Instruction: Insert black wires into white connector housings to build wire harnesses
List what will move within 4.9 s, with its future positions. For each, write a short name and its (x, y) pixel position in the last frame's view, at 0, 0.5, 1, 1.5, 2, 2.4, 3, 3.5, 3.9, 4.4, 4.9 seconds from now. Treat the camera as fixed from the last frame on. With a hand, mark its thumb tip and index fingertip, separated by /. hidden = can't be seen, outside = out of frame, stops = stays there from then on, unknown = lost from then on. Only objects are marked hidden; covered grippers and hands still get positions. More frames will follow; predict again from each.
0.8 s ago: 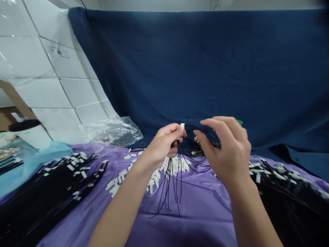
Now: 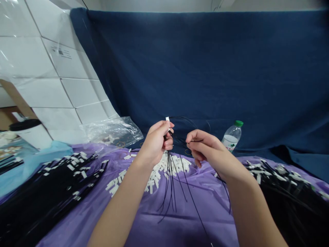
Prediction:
bundle of black wires with white connectors: (170, 143) (169, 143) (172, 143) (177, 144) (177, 145) (180, 147) (176, 144) (163, 142) (165, 141) (171, 141) (176, 142)
left hand: (171, 122)/(173, 127) (171, 123)/(173, 128) (176, 125)/(177, 131) (179, 126)/(177, 134) (180, 128)/(178, 136) (185, 131)/(182, 140) (181, 127)/(179, 135) (164, 120)/(165, 125) (167, 122)/(167, 128) (175, 123)/(175, 130) (181, 125)/(181, 133)
right hand: (190, 145)/(188, 144) (202, 132)/(198, 128) (239, 117)/(231, 113) (199, 131)/(198, 132) (200, 133)/(196, 134) (197, 135)/(193, 135) (194, 136)/(192, 133) (181, 155)/(169, 158) (218, 121)/(210, 122) (200, 128)/(200, 132) (192, 132)/(191, 137)

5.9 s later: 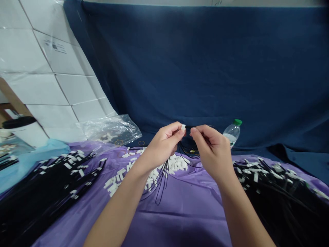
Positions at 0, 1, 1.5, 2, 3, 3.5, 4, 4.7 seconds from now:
bundle of black wires with white connectors: (179, 146) (168, 138) (172, 136) (177, 138) (180, 143) (177, 143) (174, 142) (173, 142)
left hand: (188, 129)/(181, 139) (172, 122)/(170, 124) (177, 126)/(173, 129) unknown
right hand: (194, 131)/(190, 139) (196, 126)/(195, 126) (188, 133)/(186, 127) (181, 137)/(177, 132) (189, 130)/(189, 133) (201, 126)/(201, 130) (207, 121)/(210, 131) (214, 120)/(214, 129)

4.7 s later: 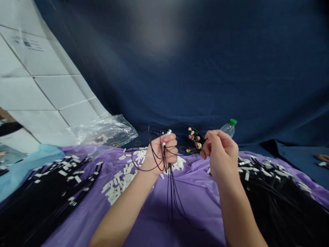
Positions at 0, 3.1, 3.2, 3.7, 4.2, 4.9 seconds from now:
bundle of black wires with white connectors: (166, 154) (162, 159) (163, 162) (162, 156) (164, 155) (142, 150)
left hand: (170, 136)/(164, 142) (163, 147)/(169, 140) (163, 150)/(168, 140) (165, 147)/(163, 136) (168, 143)/(169, 140) (138, 126)/(135, 124)
right hand: (207, 131)/(207, 140) (159, 187)/(156, 197) (167, 166)/(169, 174) (166, 149)/(165, 154) (173, 145)/(172, 145) (187, 155)/(190, 153)

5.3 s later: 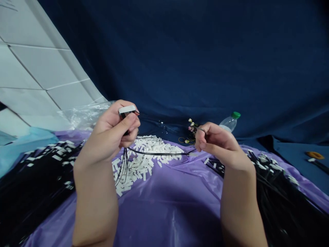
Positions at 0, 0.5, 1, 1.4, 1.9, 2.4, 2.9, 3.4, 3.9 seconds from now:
bundle of black wires with white connectors: (140, 143) (168, 138) (167, 153) (167, 151) (167, 151) (168, 151) (146, 130) (147, 128) (152, 127)
left hand: (139, 115)/(136, 113) (164, 140)/(154, 126) unknown
right hand: (200, 144)/(203, 143) (211, 149)/(218, 142) (230, 158)/(245, 168) (220, 178)/(239, 198) (201, 148)/(201, 133) (199, 145)/(196, 135) (201, 123)/(202, 123) (207, 115)/(205, 123) (228, 114)/(220, 117)

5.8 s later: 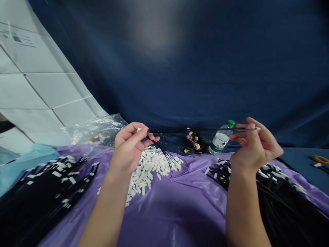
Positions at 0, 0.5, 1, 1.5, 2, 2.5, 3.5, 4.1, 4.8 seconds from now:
bundle of black wires with white connectors: (170, 134) (172, 132) (171, 133) (168, 133) (168, 129) (165, 130) (170, 160) (169, 158) (163, 152)
left hand: (148, 129)/(147, 130) (150, 127)/(147, 130) (148, 126)/(146, 127) (139, 123)/(137, 124) (142, 124)/(140, 128) (142, 124)/(140, 128) (171, 145)/(171, 142) (172, 147)/(172, 146) (162, 140)/(162, 136)
right hand: (251, 124)/(248, 119) (246, 126)/(246, 120) (231, 125)/(232, 120) (228, 132)/(229, 130) (238, 123)/(239, 128) (236, 123)/(237, 127) (172, 148)/(170, 151) (172, 147)/(172, 153) (174, 153)/(172, 152)

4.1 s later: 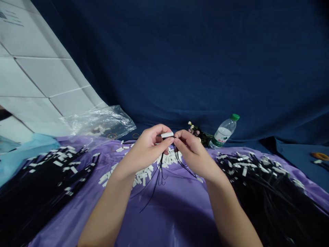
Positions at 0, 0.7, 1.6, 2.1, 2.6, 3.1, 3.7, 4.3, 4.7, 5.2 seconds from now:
bundle of black wires with white connectors: (171, 151) (165, 144) (119, 134) (132, 131) (159, 140) (183, 157) (183, 154) (175, 125) (177, 131) (164, 123)
left hand: (175, 139)/(175, 138) (164, 131)/(164, 128) (72, 129)/(61, 125) (110, 113)/(108, 110) (153, 127)/(153, 125) (183, 146)/(181, 145) (182, 138)/(181, 140) (160, 120)/(160, 124) (160, 121)/(161, 125) (147, 115)/(149, 119)
right hand: (174, 139)/(175, 145) (176, 146)/(174, 145) (194, 134)/(196, 142) (197, 128)/(199, 132) (247, 119)/(242, 114) (191, 135)/(189, 137) (186, 137)/(184, 136) (177, 144)/(174, 142) (178, 142)/(176, 144) (243, 131)/(236, 133)

